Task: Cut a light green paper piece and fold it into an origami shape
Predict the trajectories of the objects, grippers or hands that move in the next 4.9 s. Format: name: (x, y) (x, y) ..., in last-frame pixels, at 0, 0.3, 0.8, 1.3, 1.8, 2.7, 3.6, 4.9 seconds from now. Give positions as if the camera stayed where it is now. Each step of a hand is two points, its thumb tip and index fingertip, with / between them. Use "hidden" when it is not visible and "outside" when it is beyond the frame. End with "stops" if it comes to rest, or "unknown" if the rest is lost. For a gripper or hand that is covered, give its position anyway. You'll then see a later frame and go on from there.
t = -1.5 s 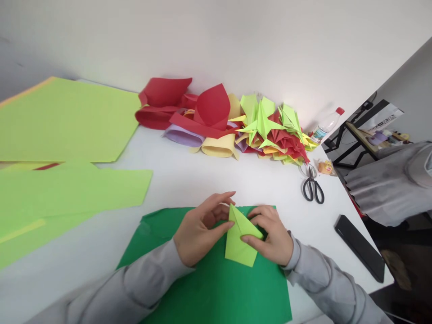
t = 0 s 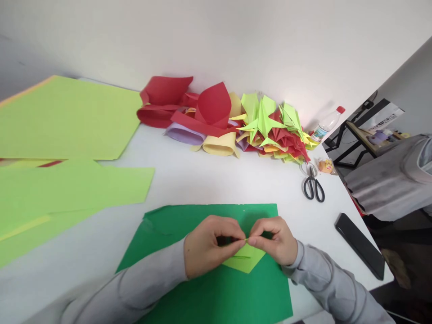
folded light green origami paper: (243, 255) (242, 258) (241, 267) (242, 257) (242, 260) (249, 245) (254, 238) (259, 231)
left hand: (245, 240)/(247, 251) (243, 241)/(243, 255) (247, 245)/(244, 260) (247, 240)/(251, 243) (242, 245)/(250, 234) (234, 239)/(245, 227) (228, 235)/(239, 219) (221, 228)/(233, 214)
right hand: (247, 241)/(251, 248) (247, 239)/(248, 246) (246, 245)/(251, 253) (249, 240)/(253, 247) (250, 242)/(252, 250) (262, 226)/(262, 234) (268, 221)/(268, 227) (274, 214)/(273, 220)

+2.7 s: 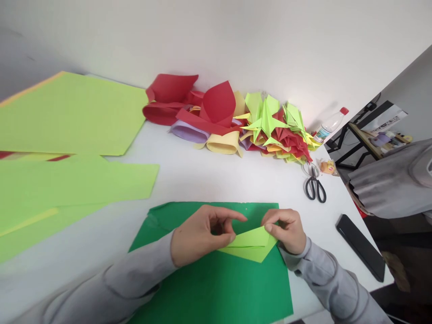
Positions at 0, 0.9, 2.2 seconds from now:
folded light green origami paper: (251, 243) (257, 237) (261, 229)
left hand: (237, 237)/(247, 225) (231, 232)/(242, 217) (225, 226)/(236, 212)
right hand: (264, 225)/(264, 233) (270, 220)/(270, 226) (276, 214)/(276, 219)

